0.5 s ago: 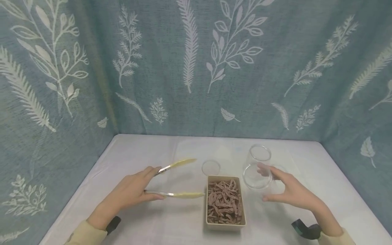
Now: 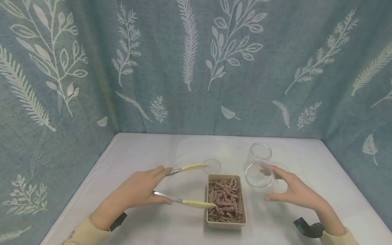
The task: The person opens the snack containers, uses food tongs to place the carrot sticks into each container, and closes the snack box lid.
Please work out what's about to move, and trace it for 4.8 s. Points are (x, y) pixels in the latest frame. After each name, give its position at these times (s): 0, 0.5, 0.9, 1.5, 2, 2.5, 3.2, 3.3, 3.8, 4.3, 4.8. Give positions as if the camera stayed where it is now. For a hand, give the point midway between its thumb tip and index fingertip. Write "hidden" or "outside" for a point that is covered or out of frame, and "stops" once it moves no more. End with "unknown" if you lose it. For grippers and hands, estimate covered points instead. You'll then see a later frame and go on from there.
metal tongs with yellow tips: (172, 184) (186, 189) (194, 187) (196, 190) (195, 191) (190, 187) (188, 182) (190, 181) (201, 181) (211, 182) (206, 179)
clear plastic jar: (263, 182) (264, 182) (264, 183) (265, 182) (266, 183) (264, 183) (259, 187) (258, 188) (255, 190) stops
brown dried carrot stick: hidden hidden hidden hidden hidden (229, 194) (233, 185) (234, 185) (245, 186) (254, 190) (251, 193)
left hand: (165, 184) (177, 187) (183, 186) (184, 190) (182, 191) (178, 187) (176, 182) (178, 182) (188, 181) (198, 182) (194, 179)
right hand: (253, 178) (254, 179) (255, 179) (256, 178) (256, 179) (256, 180) (250, 185) (248, 186) (244, 188) (242, 189) (244, 186)

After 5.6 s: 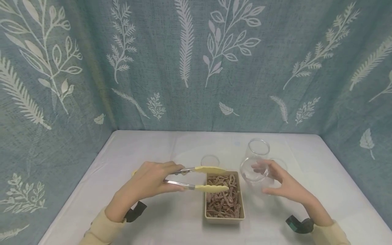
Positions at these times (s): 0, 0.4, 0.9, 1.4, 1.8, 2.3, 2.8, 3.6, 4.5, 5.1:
metal tongs with yellow tips: (189, 178) (191, 183) (193, 184) (197, 186) (197, 186) (198, 186) (199, 186) (200, 192) (197, 189) (192, 186)
clear plastic jar: (259, 175) (263, 173) (262, 166) (266, 164) (270, 163) (271, 163) (270, 164) hidden (270, 164) (264, 169)
brown dried carrot stick: (252, 176) (253, 181) (252, 172) (256, 170) (260, 169) (261, 170) (260, 171) hidden (264, 168) (264, 170)
left hand: (177, 178) (180, 182) (182, 183) (185, 184) (187, 183) (185, 185) (184, 185) (184, 191) (178, 190) (173, 187)
right hand: (250, 173) (253, 169) (251, 163) (255, 162) (259, 162) stops

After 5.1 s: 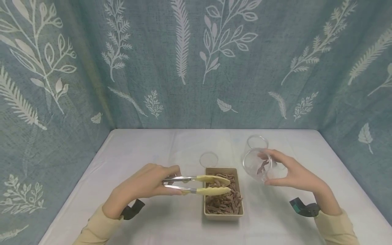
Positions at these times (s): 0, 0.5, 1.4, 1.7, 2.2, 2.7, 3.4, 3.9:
metal tongs with yellow tips: (190, 184) (193, 181) (200, 176) (205, 176) (200, 174) (188, 177) (185, 182) (178, 191)
clear plastic jar: (262, 165) (259, 171) (249, 179) (247, 179) (250, 177) (254, 169) stops
brown dried carrot stick: (262, 166) (262, 171) (255, 178) (254, 179) (255, 175) (257, 167) stops
left hand: (171, 186) (173, 184) (181, 178) (185, 179) (181, 177) (170, 179) (169, 183) (162, 192)
right hand: (253, 165) (251, 169) (237, 177) (235, 178) (238, 175) (245, 168) stops

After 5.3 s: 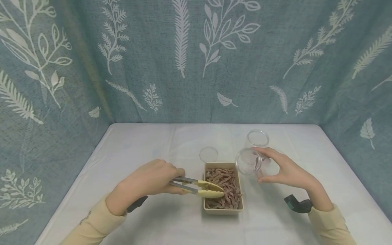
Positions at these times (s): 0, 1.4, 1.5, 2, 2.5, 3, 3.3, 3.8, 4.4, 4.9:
metal tongs with yellow tips: (192, 185) (189, 177) (188, 176) (193, 176) (199, 175) (207, 173) (214, 172) (205, 169) (189, 170) (198, 183)
clear plastic jar: (254, 164) (259, 169) (259, 169) (253, 175) (248, 178) (245, 177) (244, 177) (249, 173) (257, 163) (259, 161)
brown dried carrot stick: (258, 162) (266, 170) (267, 169) (262, 175) (257, 179) hidden hidden hidden hidden hidden
brown dried carrot stick: hidden (231, 179) (231, 177) (236, 176) (243, 176) (250, 176) (257, 178) (250, 178) (248, 167) hidden
left hand: (172, 187) (173, 179) (172, 178) (175, 177) (182, 176) (190, 174) (197, 173) (189, 171) (173, 171) (184, 184)
right hand: (246, 163) (249, 167) (249, 167) (241, 173) (234, 177) (232, 177) (232, 176) (238, 171) (248, 161) (249, 159)

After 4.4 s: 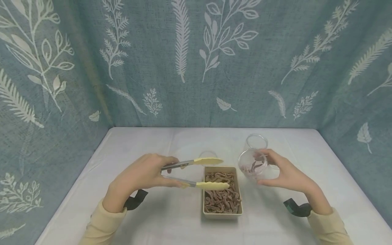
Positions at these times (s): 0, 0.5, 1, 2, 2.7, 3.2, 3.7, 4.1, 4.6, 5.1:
metal tongs with yellow tips: (189, 174) (198, 186) (203, 188) (203, 188) (199, 180) (192, 175) (189, 170) (193, 168) (202, 167) (204, 167)
clear plastic jar: (257, 167) (258, 164) (259, 163) (256, 164) (259, 164) (259, 167) (255, 171) stops
small bunch of brown carrot sticks: hidden hidden hidden (226, 192) (225, 182) (221, 174) (219, 167) (225, 164) (233, 165) (237, 166)
left hand: (173, 174) (184, 187) (188, 189) (185, 190) (181, 184) (176, 178) (172, 170) (177, 169) (186, 168) (187, 167)
right hand: (247, 165) (249, 162) (249, 161) (248, 162) (251, 162) (250, 166) (246, 170) (241, 171) stops

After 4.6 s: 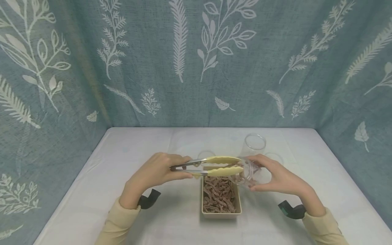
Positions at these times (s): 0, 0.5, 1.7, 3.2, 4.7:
metal tongs with yellow tips: (201, 167) (203, 167) (188, 175) (204, 159) (208, 161)
clear plastic jar: (249, 172) (251, 172) (265, 153) (262, 156) (261, 156)
small bunch of brown carrot sticks: (232, 165) (235, 166) (255, 162) (253, 165) (252, 165)
left hand: (185, 168) (186, 167) (172, 174) (194, 156) (199, 157)
right hand: (238, 172) (239, 171) (258, 151) (254, 153) (253, 153)

